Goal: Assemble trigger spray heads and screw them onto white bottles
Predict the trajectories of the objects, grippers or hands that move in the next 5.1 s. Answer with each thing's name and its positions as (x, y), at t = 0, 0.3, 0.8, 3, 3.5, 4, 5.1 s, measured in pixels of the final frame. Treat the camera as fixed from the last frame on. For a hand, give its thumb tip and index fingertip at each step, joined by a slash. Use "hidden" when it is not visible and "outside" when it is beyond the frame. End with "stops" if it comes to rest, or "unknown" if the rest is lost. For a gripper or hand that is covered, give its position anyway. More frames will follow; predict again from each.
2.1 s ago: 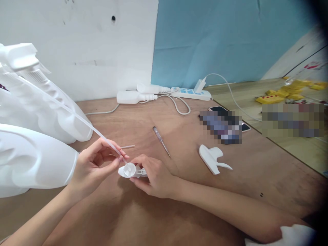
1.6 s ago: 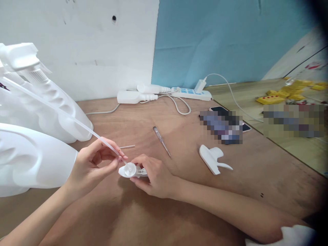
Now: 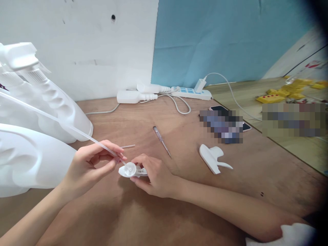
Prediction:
thin translucent dip tube: (66, 124) (64, 128) (64, 131) hidden (63, 184) (65, 180) (74, 151)

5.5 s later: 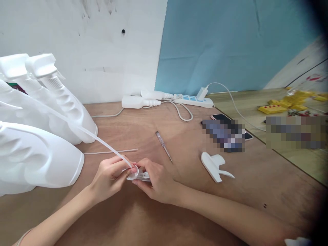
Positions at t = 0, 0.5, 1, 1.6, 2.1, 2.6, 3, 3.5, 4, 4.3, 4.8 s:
white trigger spray head: (138, 176) (139, 175) (138, 166) (138, 177) (140, 177) (136, 172) (134, 174) stops
thin translucent dip tube: (82, 128) (79, 131) (144, 119) (170, 134) (175, 137) (174, 136) (173, 150) (175, 143) (171, 145) stops
left hand: (131, 169)/(135, 172) (132, 169)/(135, 171) (138, 170)/(137, 154) (137, 171)/(138, 163) (143, 181)/(137, 173) (138, 174)/(138, 163) (137, 173)/(136, 162) stops
right hand: (136, 182)/(135, 169) (136, 182)/(135, 169) (146, 162)/(141, 152) (145, 161)/(140, 157) (147, 155)/(149, 159) (149, 154)/(149, 156) (145, 162)/(148, 161) (143, 162)/(146, 162) (141, 164)/(146, 164) stops

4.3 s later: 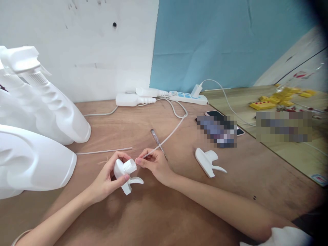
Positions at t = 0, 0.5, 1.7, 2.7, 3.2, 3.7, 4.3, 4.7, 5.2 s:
white trigger spray head: (125, 174) (125, 174) (123, 174) (102, 165) (101, 167) stops
thin translucent dip tube: (165, 141) (165, 142) (168, 140) (130, 119) (128, 118) (127, 119) (126, 117) (127, 117) (125, 128)
white plastic bottle: (132, 100) (132, 100) (132, 100) (122, 100) (125, 104) (126, 106) (176, 41) (175, 58) (162, 56)
left hand: (131, 173)/(129, 163) (131, 173)/(129, 163) (132, 173)/(127, 161) (103, 144)/(105, 158) (102, 145)/(104, 160) (104, 148)/(103, 161) (105, 149)/(103, 161) (106, 150)/(104, 161) (107, 149)/(106, 159)
right hand: (136, 160)/(140, 162) (136, 162)/(140, 163) (132, 169)/(134, 164) (130, 105)/(126, 96) (137, 110)/(131, 105) (142, 116)/(144, 107) (160, 52)/(155, 60) (158, 60)/(154, 65) (141, 78)/(141, 81)

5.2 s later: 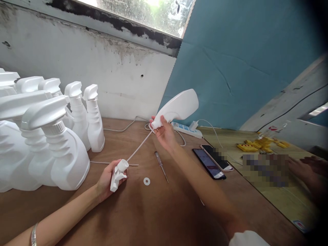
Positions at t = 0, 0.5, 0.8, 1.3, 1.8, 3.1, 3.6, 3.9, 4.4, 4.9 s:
white trigger spray head: (119, 175) (119, 169) (123, 170) stops
white plastic bottle: (178, 108) (163, 149) stops
left hand: (124, 160)/(123, 168) (125, 160)/(127, 161) (129, 162)/(129, 163) (130, 160)/(130, 162) (131, 166)/(125, 161) (132, 164)/(127, 160) (131, 163)/(126, 159) (133, 165)/(126, 159) (132, 163)/(127, 163) (128, 159)/(127, 164)
right hand: (162, 115)/(160, 115) (137, 160)/(137, 156) (139, 161)/(137, 159) (138, 162)/(136, 163) (136, 164)/(135, 161) stops

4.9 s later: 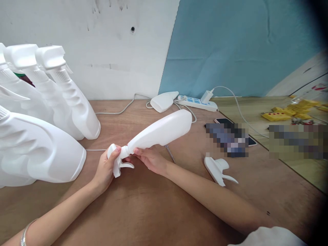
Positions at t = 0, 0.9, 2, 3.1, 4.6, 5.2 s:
left hand: (123, 147)/(123, 152) (126, 150)/(122, 151) (124, 150)/(123, 153) (125, 151)/(121, 152) (128, 153)/(125, 151) (130, 156)/(124, 154)

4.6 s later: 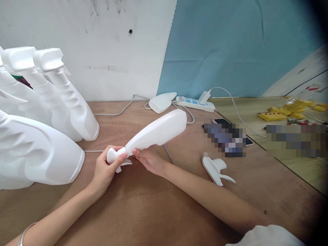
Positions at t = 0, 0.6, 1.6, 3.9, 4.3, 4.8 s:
white trigger spray head: (116, 158) (115, 159) (122, 170) hidden (85, 77) (92, 77)
white plastic bottle: (160, 131) (159, 129) (149, 127) hidden (102, 134) (101, 134)
left hand: (126, 154)/(124, 152) (128, 157)/(122, 155) (129, 168)/(135, 173) unknown
right hand: (133, 150)/(132, 144) (132, 151)/(132, 146) (132, 148)/(133, 146) (137, 144)/(131, 152) (137, 145)/(131, 152) (134, 148)/(129, 153)

